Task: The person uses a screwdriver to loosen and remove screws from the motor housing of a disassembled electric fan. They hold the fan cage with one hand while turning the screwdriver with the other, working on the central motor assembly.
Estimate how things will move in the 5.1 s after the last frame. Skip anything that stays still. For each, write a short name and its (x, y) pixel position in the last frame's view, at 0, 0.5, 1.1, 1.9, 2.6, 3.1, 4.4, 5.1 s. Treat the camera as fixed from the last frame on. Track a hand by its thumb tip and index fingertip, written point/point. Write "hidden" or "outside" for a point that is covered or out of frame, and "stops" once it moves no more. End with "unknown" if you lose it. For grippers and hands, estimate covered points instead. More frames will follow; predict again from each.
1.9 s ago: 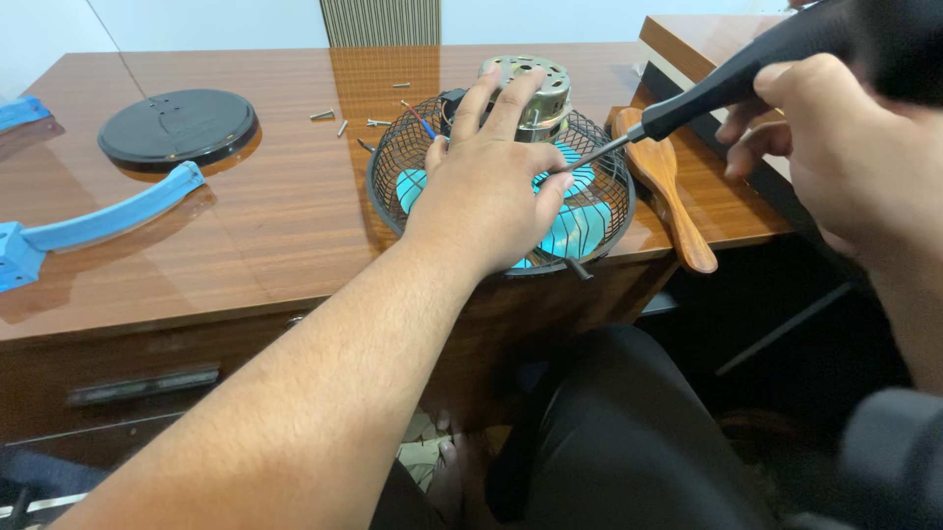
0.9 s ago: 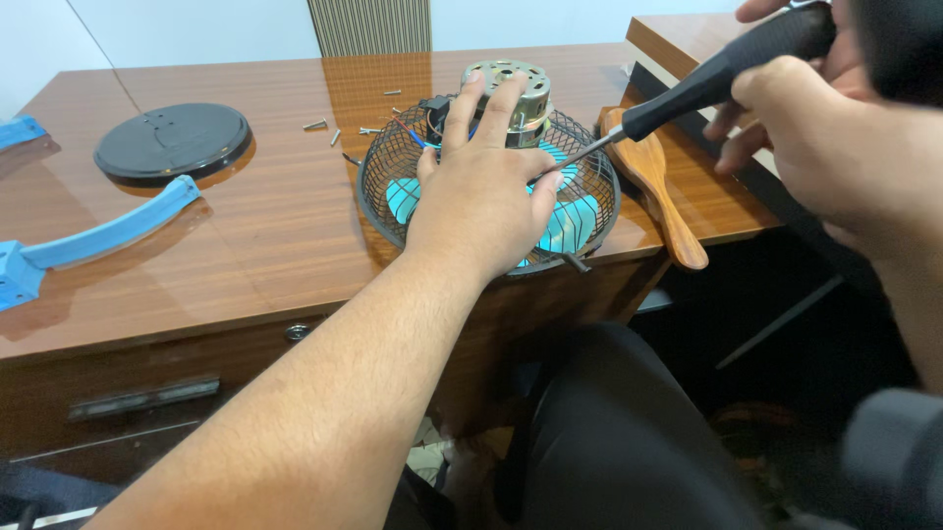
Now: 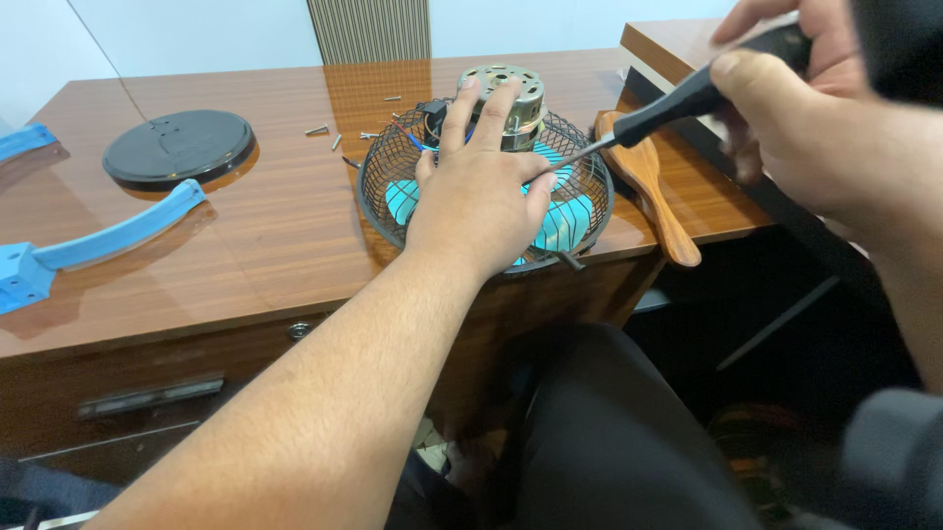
right hand: (729, 69)/(724, 34) (729, 62)/(723, 37) (733, 83)/(734, 17) (741, 47)/(719, 56) (749, 95)/(745, 21) (733, 101)/(729, 31) (738, 48)/(712, 69) (735, 72)/(725, 19)

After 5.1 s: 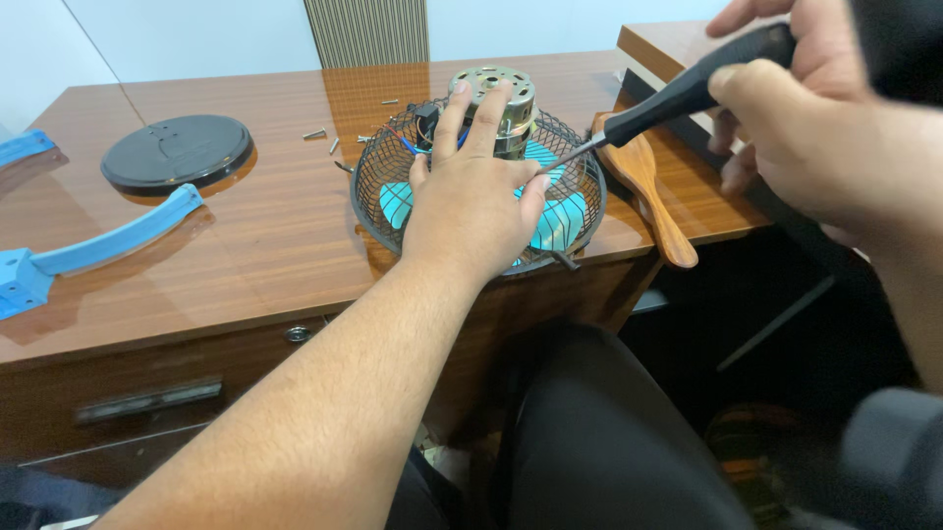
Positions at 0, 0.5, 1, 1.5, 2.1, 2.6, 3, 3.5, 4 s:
right hand: (725, 75)/(715, 23) (709, 60)/(694, 72) (718, 75)/(702, 68) (717, 66)/(699, 69) (721, 104)/(706, 40) (725, 93)/(721, 31) (714, 61)/(694, 57) (725, 60)/(707, 68) (724, 73)/(714, 49)

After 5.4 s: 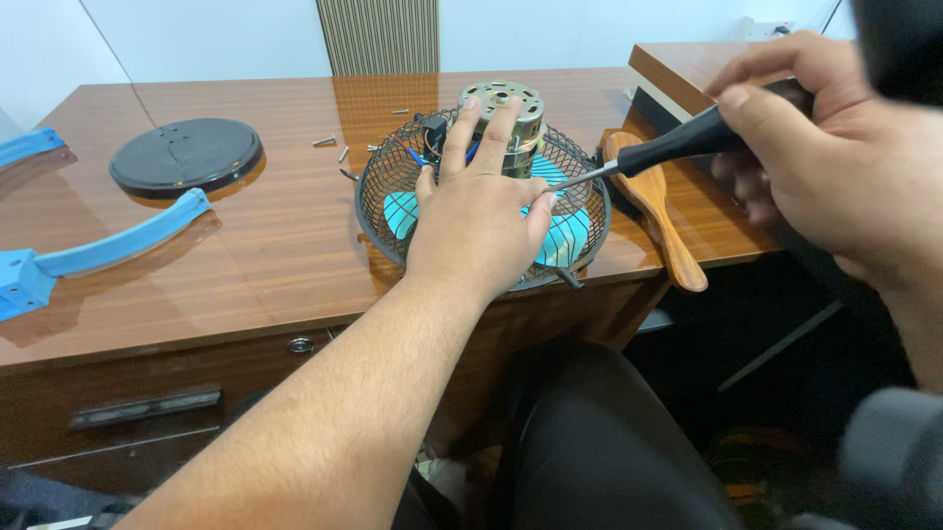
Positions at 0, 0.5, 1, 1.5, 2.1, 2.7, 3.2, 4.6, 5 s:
right hand: (738, 102)/(722, 82) (734, 119)/(730, 70) (743, 136)/(740, 75) (744, 142)/(734, 88) (737, 107)/(716, 106) (732, 118)/(710, 113) (729, 127)/(717, 100) (731, 123)/(710, 116) (736, 115)/(708, 120)

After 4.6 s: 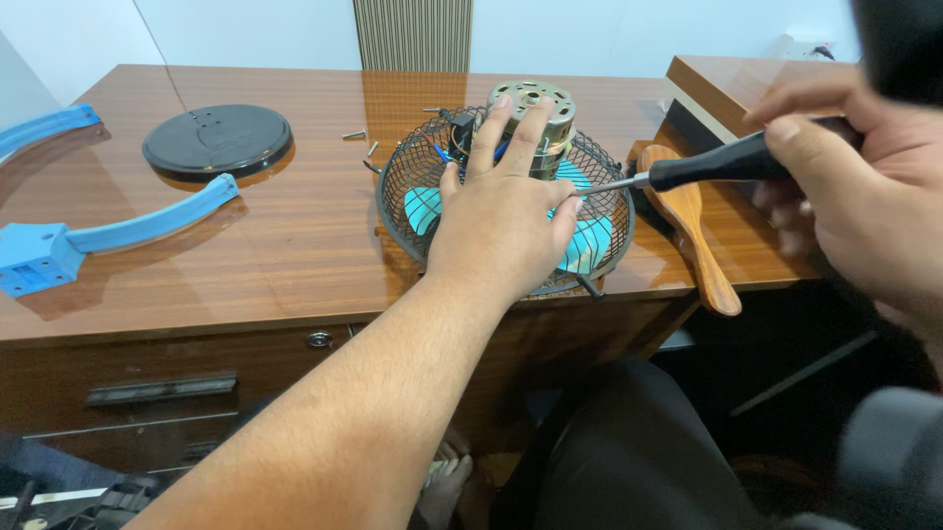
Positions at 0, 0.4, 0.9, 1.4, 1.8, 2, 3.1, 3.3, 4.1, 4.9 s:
right hand: (785, 137)/(761, 129) (791, 129)/(758, 133) (786, 146)/(764, 145) (779, 139)/(753, 128) (781, 149)/(760, 135) (779, 164)/(767, 120) (789, 139)/(753, 141) (781, 162)/(766, 117) (790, 141)/(754, 140) (769, 167)/(759, 123)

